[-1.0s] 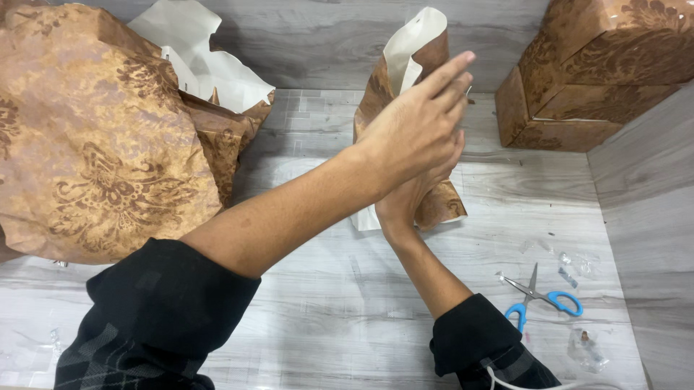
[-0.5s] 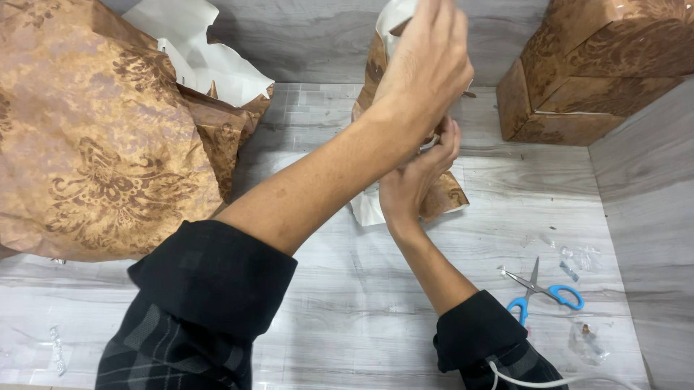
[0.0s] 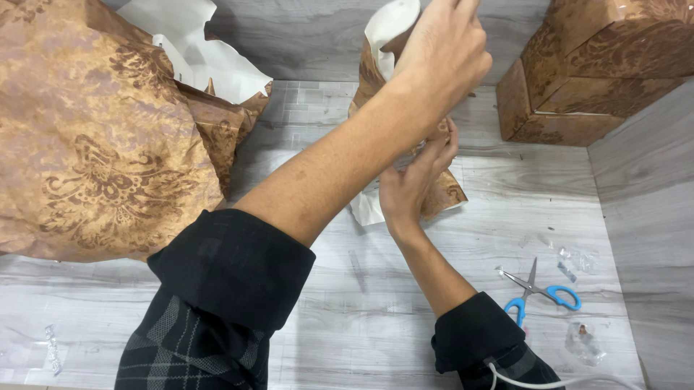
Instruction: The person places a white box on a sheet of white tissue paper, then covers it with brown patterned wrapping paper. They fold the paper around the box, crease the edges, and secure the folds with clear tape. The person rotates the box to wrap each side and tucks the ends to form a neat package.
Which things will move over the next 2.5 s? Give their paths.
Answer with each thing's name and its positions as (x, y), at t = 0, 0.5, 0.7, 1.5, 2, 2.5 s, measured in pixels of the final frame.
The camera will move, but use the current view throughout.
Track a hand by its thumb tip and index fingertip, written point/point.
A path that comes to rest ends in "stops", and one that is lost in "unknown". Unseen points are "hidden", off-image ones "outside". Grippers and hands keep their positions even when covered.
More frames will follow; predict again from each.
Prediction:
white box partly wrapped in brown patterned paper: (403, 117) (402, 123) (399, 130) (397, 143) stops
right hand: (373, 139)/(440, 112) (373, 140)/(423, 121) (373, 140)/(429, 122) (374, 137)/(450, 116) (377, 155)/(438, 115) (433, 163)/(423, 138)

